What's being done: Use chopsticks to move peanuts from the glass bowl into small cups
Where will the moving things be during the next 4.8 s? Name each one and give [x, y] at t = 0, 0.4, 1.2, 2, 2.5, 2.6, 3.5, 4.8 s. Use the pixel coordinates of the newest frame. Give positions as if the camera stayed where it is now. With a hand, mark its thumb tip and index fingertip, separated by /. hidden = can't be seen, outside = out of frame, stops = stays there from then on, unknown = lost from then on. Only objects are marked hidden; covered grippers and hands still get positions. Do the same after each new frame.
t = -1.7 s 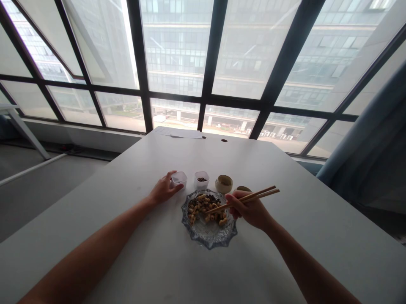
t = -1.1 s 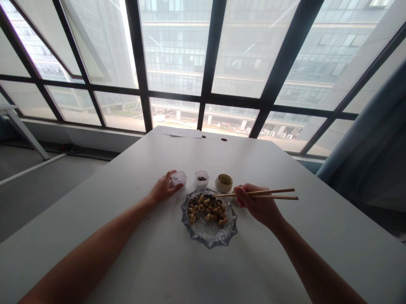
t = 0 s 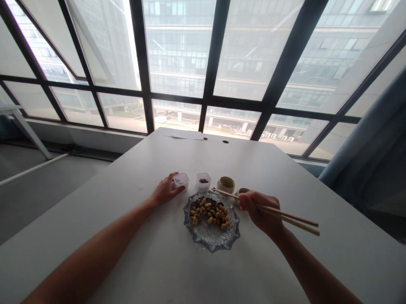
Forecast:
pair of wooden chopsticks: [260, 208] [259, 209] [250, 199] [244, 202] [244, 205] [250, 200] [239, 217] [242, 220]
small dark bean: [214, 189] [212, 191] [202, 181] hidden hidden hidden hidden hidden
right hand: [241, 193]/[240, 202] [238, 196]/[240, 209] [237, 186]/[232, 196] [229, 195]/[235, 211] [231, 196]/[235, 212] [234, 194]/[238, 210] [218, 212]/[228, 227] [221, 210]/[236, 227]

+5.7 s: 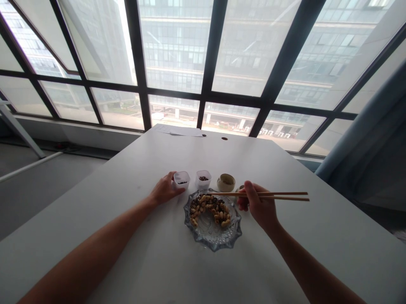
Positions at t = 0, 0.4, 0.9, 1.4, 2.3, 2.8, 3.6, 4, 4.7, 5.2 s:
pair of wooden chopsticks: [258, 195] [259, 201] [233, 187] [235, 184] [252, 203] [256, 200] [259, 205] [256, 206] [284, 186] [248, 179]
left hand: [183, 189]/[178, 175] [183, 189]/[179, 175] [185, 191]/[181, 175] [185, 191]/[181, 176] [186, 190]/[181, 176] [185, 191]/[181, 176] [185, 191]/[181, 176] [183, 189]/[179, 174] [207, 183]/[210, 167] [209, 183]/[212, 166]
right hand: [245, 182]/[240, 194] [243, 188]/[238, 200] [219, 176]/[216, 188] [219, 174]/[217, 188] [230, 197]/[239, 211] [236, 189]/[238, 203] [240, 189]/[237, 201] [236, 194]/[233, 207] [276, 170]/[262, 182] [237, 171]/[234, 183]

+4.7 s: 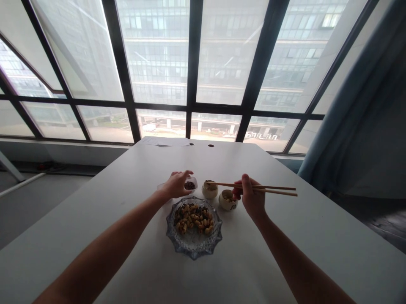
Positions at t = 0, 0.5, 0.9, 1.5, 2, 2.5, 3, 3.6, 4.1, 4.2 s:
pair of wooden chopsticks: [252, 187] [223, 184] [227, 203] [229, 197] [223, 204] [232, 190] [233, 212] [238, 209] [268, 183] [271, 181]
peanut in its shell: hidden hidden hidden hidden hidden [195, 194] [191, 193] [191, 192] [216, 176] [218, 176]
left hand: [191, 191]/[193, 175] [192, 191]/[194, 174] [190, 192]/[191, 175] [169, 194]/[162, 181] [170, 195]/[165, 182] [169, 195]/[165, 182] [170, 196]/[165, 182] [169, 197]/[164, 182] [203, 191]/[199, 174] [209, 192]/[205, 175]
right hand: [243, 173]/[236, 185] [212, 177]/[212, 189] [212, 194]/[223, 212] [213, 189]/[218, 206] [202, 202]/[212, 215] [226, 176]/[223, 189] [207, 200]/[210, 208] [216, 196]/[214, 206] [256, 165]/[245, 178] [257, 164]/[247, 178]

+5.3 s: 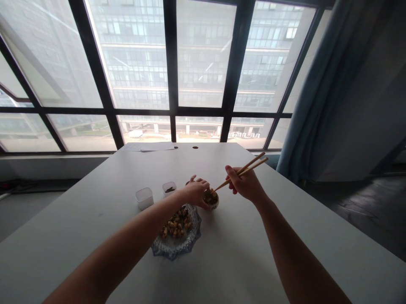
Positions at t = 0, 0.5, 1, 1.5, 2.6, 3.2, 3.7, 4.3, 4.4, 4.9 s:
pair of wooden chopsticks: [240, 173] [231, 179] [197, 197] [202, 196] [212, 186] [206, 194] [210, 238] [199, 245] [201, 245] [204, 246]
left hand: [211, 211]/[211, 191] [201, 204]/[202, 187] [148, 189]/[147, 183] [148, 199]/[145, 188] [149, 201]/[145, 189] [149, 203]/[145, 187] [150, 204]/[146, 197] [148, 208]/[145, 194] stops
right hand: [224, 166]/[227, 182] [213, 172]/[217, 188] [182, 194]/[190, 205] [184, 194]/[193, 207] [206, 174]/[206, 185] [199, 183]/[200, 195] [205, 235]/[198, 235] [196, 259]/[188, 247] [198, 257]/[190, 246] [199, 250]/[192, 243]

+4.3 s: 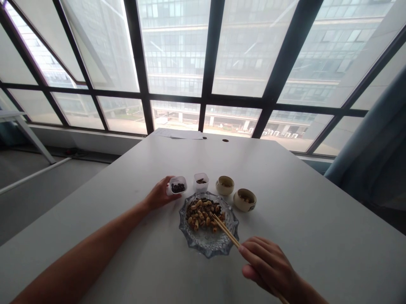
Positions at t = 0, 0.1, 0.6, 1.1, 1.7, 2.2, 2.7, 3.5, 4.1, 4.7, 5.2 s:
pair of wooden chopsticks: [249, 255] [250, 255] [254, 259] [270, 234] [250, 198] [254, 210] [264, 202] [256, 210] [262, 198] [256, 212] [256, 216]
left hand: [180, 195]/[177, 180] [180, 195]/[177, 180] [180, 193]/[175, 178] [201, 187]/[198, 168] [205, 189]/[209, 169] [204, 185]/[204, 166] [176, 179]/[174, 172] [178, 183]/[176, 174] stops
right hand: [245, 271]/[233, 253] [246, 269]/[234, 252] [248, 261]/[236, 249] [263, 219]/[250, 226] [235, 186]/[231, 193] [237, 199]/[240, 218] [243, 192]/[242, 207] [232, 202]/[239, 220] [244, 187]/[243, 203] [231, 203]/[239, 221] [230, 207]/[245, 224]

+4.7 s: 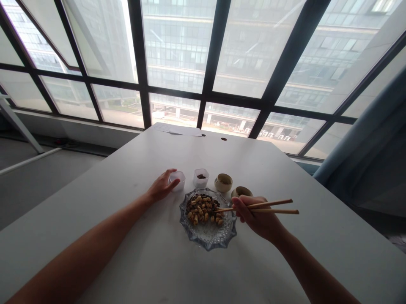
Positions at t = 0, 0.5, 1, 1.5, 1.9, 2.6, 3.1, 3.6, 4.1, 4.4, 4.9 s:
pair of wooden chopsticks: [256, 209] [256, 213] [255, 214] [253, 217] [260, 199] [275, 221] [264, 198] [206, 173] [240, 200] [256, 200] [255, 207]
left hand: [179, 179]/[177, 171] [179, 179]/[177, 171] [179, 179]/[177, 171] [179, 180]/[176, 172] [179, 180]/[176, 172] [181, 188]/[176, 169] stops
right hand: [233, 200]/[239, 217] [231, 203]/[245, 220] [229, 203]/[246, 218] [228, 208]/[245, 222] [245, 188]/[243, 202] [245, 203]/[244, 214] [247, 180]/[238, 191] [190, 165]/[196, 178] [224, 192]/[229, 207] [239, 189]/[240, 204] [230, 200]/[238, 216]

